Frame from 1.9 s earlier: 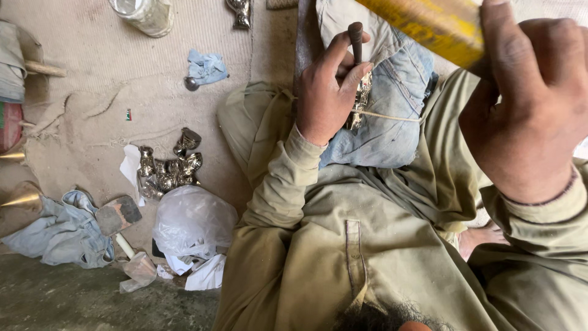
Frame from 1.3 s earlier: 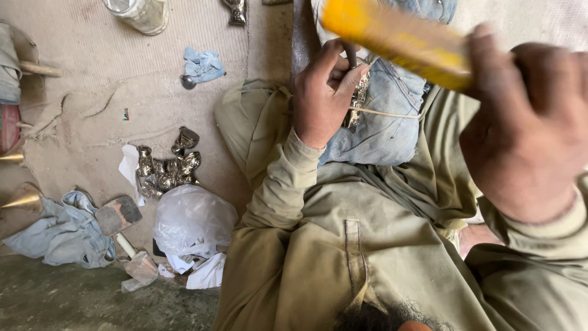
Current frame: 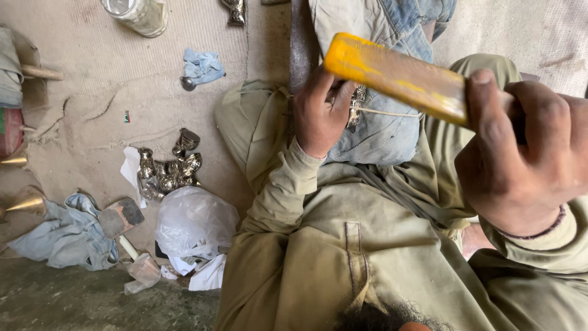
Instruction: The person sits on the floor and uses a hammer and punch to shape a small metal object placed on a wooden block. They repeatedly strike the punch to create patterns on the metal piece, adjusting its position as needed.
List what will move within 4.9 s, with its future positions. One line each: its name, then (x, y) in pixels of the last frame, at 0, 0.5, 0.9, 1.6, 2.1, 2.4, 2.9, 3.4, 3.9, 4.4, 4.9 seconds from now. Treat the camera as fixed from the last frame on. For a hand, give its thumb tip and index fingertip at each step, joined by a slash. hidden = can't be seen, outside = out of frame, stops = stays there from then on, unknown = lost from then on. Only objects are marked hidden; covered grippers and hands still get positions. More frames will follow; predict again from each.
yellow wooden mallet stick: (423, 86) (424, 110) (424, 124) (428, 130) (428, 115) (432, 142) (423, 112) (433, 108) (503, 93) outside outside
dark metal punch: hidden hidden hidden hidden hidden (345, 107) (333, 105) (320, 103) (368, 15) (376, 17) (377, 20)
left hand: (354, 78)/(347, 68) (351, 90)/(352, 75) (351, 91)/(350, 78) (356, 95)/(349, 78) (353, 95)/(357, 84) (358, 97)/(352, 88) (356, 96)/(355, 88) (344, 94)/(331, 87) (379, 47)/(380, 3) (384, 54)/(388, 12) (379, 57)/(389, 17)
right hand: (502, 112)/(483, 80) (502, 123)/(485, 100) (491, 122)/(473, 97) (477, 118)/(467, 96) (474, 121)/(467, 103) (474, 116)/(464, 93) (484, 117)/(464, 95) (475, 113)/(468, 80) (404, 113)/(421, 92) (524, 40)/(578, 4) (566, 29)/outside

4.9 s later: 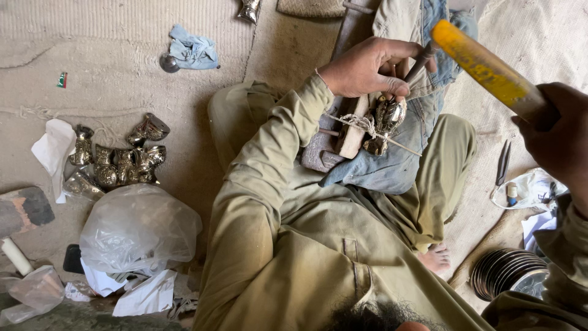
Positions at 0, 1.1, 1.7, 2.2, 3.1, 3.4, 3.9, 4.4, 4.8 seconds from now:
yellow wooden mallet stick: (501, 81) (508, 79) (533, 66) (494, 91) (458, 88) (483, 98) (568, 105) (514, 104) (555, 113)
dark metal punch: (417, 66) (420, 67) (413, 67) (401, 77) (421, 63) (438, 77) (447, 85) (446, 87) (443, 89)
left hand: (407, 95)/(430, 67) (411, 98)/(431, 73) (407, 105)/(420, 78) (391, 96)/(408, 76) (420, 91)/(429, 62) (425, 104)/(450, 55) (428, 112)/(461, 81) (427, 111)/(461, 77) (425, 113)/(461, 76)
right hand: (512, 114)/(530, 101) (535, 108)/(543, 101) (535, 111)/(553, 101) (468, 133)/(482, 123) (409, 121)/(424, 111) (437, 125)/(453, 117) (508, 116)/(534, 108) (508, 127)/(523, 124) (515, 125)/(539, 117)

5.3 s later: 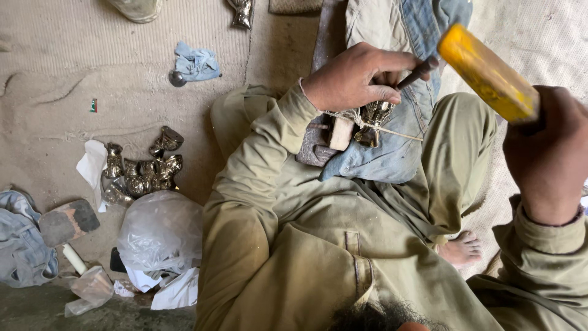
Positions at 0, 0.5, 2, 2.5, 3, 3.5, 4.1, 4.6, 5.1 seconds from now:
yellow wooden mallet stick: (498, 85) (562, 96) (531, 128) (481, 126) (494, 133) (528, 154) (486, 147) (514, 162) (515, 164)
dark metal punch: (414, 75) (411, 78) (400, 99) (398, 105) (399, 103) (397, 110) (397, 118) (399, 121) (401, 120)
left hand: (400, 103)/(425, 64) (399, 103)/(423, 63) (392, 113)/(415, 88) (394, 113)/(415, 94) (394, 113)/(412, 93) (392, 115)/(412, 101) (394, 113)/(408, 107) (393, 121)/(410, 110) (395, 119)/(410, 111)
right hand: (521, 113)/(526, 106) (514, 117)/(525, 114) (510, 134)/(520, 128) (513, 135)/(511, 124) (526, 148)/(517, 133) (517, 137)/(515, 130) (515, 149)/(520, 140) (508, 150)/(517, 143) (506, 148)/(517, 144)

